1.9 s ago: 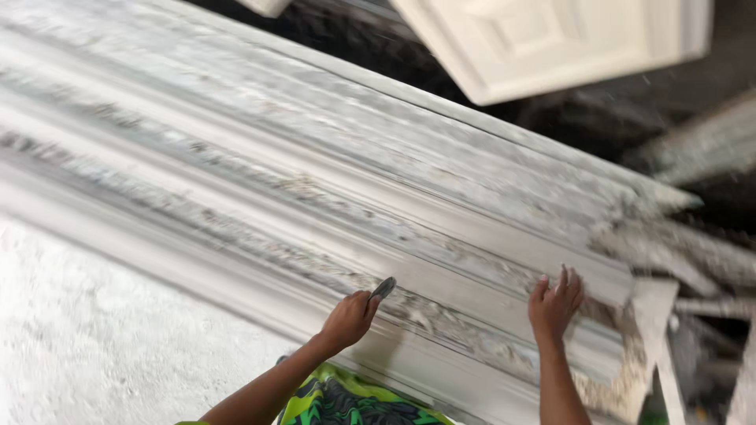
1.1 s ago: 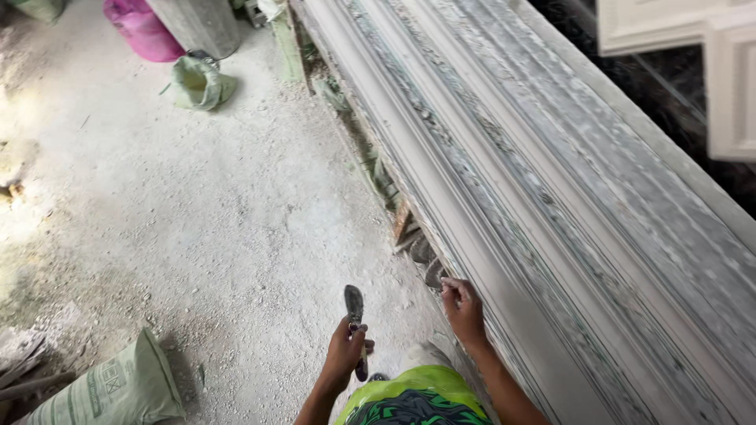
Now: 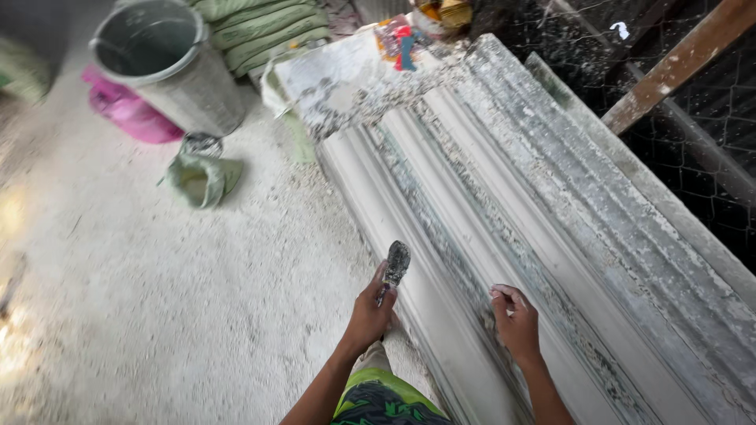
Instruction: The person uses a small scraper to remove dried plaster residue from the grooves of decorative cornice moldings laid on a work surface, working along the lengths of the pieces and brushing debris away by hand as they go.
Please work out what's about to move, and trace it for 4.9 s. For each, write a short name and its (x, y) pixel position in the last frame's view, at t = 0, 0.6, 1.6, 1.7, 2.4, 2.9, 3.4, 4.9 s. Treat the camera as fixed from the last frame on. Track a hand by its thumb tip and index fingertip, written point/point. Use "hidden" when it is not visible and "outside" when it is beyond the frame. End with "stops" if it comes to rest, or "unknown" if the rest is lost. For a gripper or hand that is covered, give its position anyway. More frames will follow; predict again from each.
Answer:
small metal scraper: (393, 269) (447, 184) (479, 217) (462, 196) (459, 189) (449, 167) (434, 149) (462, 196)
left hand: (394, 290)/(385, 263) (449, 202)/(442, 181) (491, 227)/(468, 205) (485, 219)/(466, 204) (472, 200)/(455, 189) (463, 185)/(448, 185) (453, 156)/(432, 153) (440, 195)/(452, 195)
right hand: (494, 292)/(492, 286) (522, 254)/(552, 244) (518, 260)/(545, 248) (517, 259)/(543, 247) (518, 264)/(544, 250) (522, 269)/(547, 257) (524, 276)/(549, 264) (525, 371)/(566, 385)

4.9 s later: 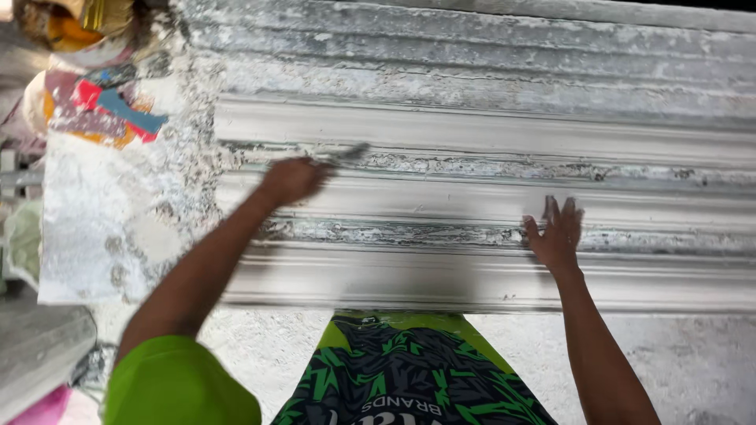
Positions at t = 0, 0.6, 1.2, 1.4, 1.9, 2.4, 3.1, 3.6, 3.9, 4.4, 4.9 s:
small metal scraper: (343, 157) (398, 165) (535, 171) (439, 165) (611, 174) (603, 170) (627, 175) outside (708, 178) (752, 181) (745, 183)
left hand: (329, 179)/(334, 165) (380, 186)/(386, 177) (512, 187)/(518, 174) (427, 182)/(436, 168) (592, 191)/(597, 179) (580, 186)/(589, 178) (618, 192)/(619, 182) (740, 194)/(752, 186) (693, 194)/(695, 184) (750, 198)/(743, 185) (748, 200)/(734, 191)
right hand: (523, 215)/(550, 190) (517, 223)/(547, 201) (543, 235)/(557, 212) (629, 240)/(649, 220) (657, 231)/(681, 210) (697, 245)/(715, 232) outside outside outside outside outside

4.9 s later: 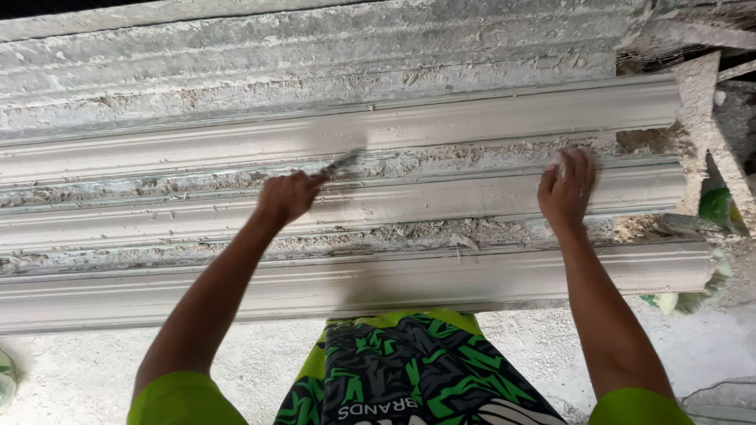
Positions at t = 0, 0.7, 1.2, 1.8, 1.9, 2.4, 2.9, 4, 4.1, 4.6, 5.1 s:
small metal scraper: (337, 165) (377, 163) (437, 159) (446, 167) (416, 161) (397, 158) (402, 172) (468, 161) (534, 157) (465, 162) (440, 152)
long white plaster cornice molding: (177, 149) (177, 149) (177, 149) (177, 149) (177, 149) (177, 149) (182, 146) (248, 121) (248, 121) (248, 121) (227, 123)
left hand: (333, 185)/(338, 174) (375, 181)/(384, 169) (408, 174)/(421, 164) (429, 175)/(441, 167) (401, 175)/(416, 165) (383, 174)/(398, 165) (386, 190)/(394, 170) (457, 173)/(466, 164) (528, 169)/(524, 159) (451, 177)/(456, 157) (434, 164)/(441, 152)
right hand: (551, 167)/(556, 153) (578, 161)/(586, 144) (572, 161)/(581, 144) (582, 164)/(591, 148) (580, 161)/(592, 145) (611, 141)/(633, 120) (660, 79)/(652, 100) (697, 147)/(685, 145) (695, 142)/(676, 141) (698, 105)/(699, 96) (680, 59)/(665, 83)

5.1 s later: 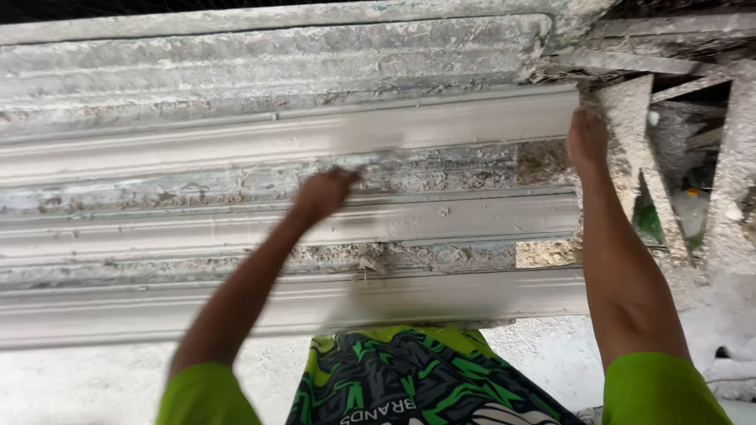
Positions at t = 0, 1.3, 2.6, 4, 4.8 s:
small metal scraper: (361, 174) (539, 167) (285, 259) outside outside
long white plaster cornice molding: (100, 153) outside stops
left hand: (355, 186)/(363, 172) (530, 186)/(527, 182) (295, 293)/(279, 273) outside outside
right hand: (578, 96)/(570, 116) (592, 173)/(587, 168) (417, 151)/(427, 147) outside outside

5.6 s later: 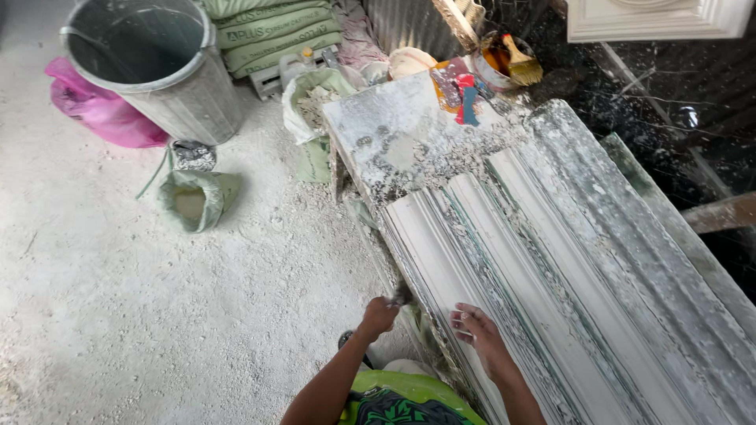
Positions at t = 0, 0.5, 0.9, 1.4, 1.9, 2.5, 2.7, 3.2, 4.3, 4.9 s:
small metal scraper: (398, 300) (389, 297) (387, 277) (476, 324) (520, 341) (541, 229) (551, 253) (512, 210) (543, 232) (562, 254)
left hand: (406, 300)/(403, 306) (376, 310)/(377, 307) (385, 303)/(383, 284) (477, 337)/(469, 330) (515, 346)/(499, 351) (532, 225)/(543, 209) (542, 243)/(544, 239) (497, 199)/(496, 200) (488, 207)/(510, 191) (484, 214)/(490, 199)
right hand: (466, 315)/(457, 308) (458, 317)/(449, 311) (469, 322)/(462, 336) (468, 366)/(484, 331) (522, 366)/(529, 344) (539, 248)/(545, 235) (551, 268)/(554, 257) (517, 217)/(519, 211) (541, 236)/(536, 234) (567, 261)/(558, 261)

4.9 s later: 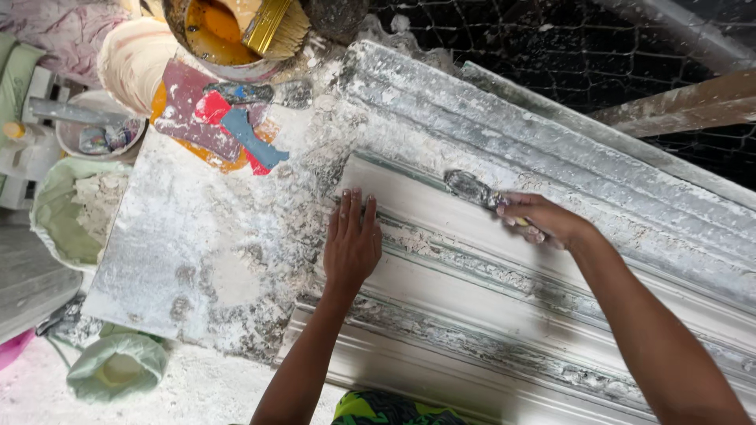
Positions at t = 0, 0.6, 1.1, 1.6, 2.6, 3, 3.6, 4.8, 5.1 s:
small metal scraper: (483, 195) (398, 193) (372, 157) (485, 202) (467, 213) (422, 193) (499, 225) (538, 227) (499, 211)
left hand: (375, 223)/(368, 198) (396, 232)/(397, 213) (352, 165)/(354, 146) (470, 210)/(456, 197) (445, 210)/(456, 206) (402, 188)/(434, 188) (470, 222)/(479, 218) (518, 227)/(527, 218) (488, 215)/(486, 204)
right hand: (493, 210)/(483, 197) (426, 231)/(413, 203) (581, 308)/(603, 294) (585, 310)/(602, 295) (578, 312)/(595, 294) (576, 313)/(595, 296) (577, 318)/(593, 298) (574, 311)/(595, 292) (571, 313)/(591, 296)

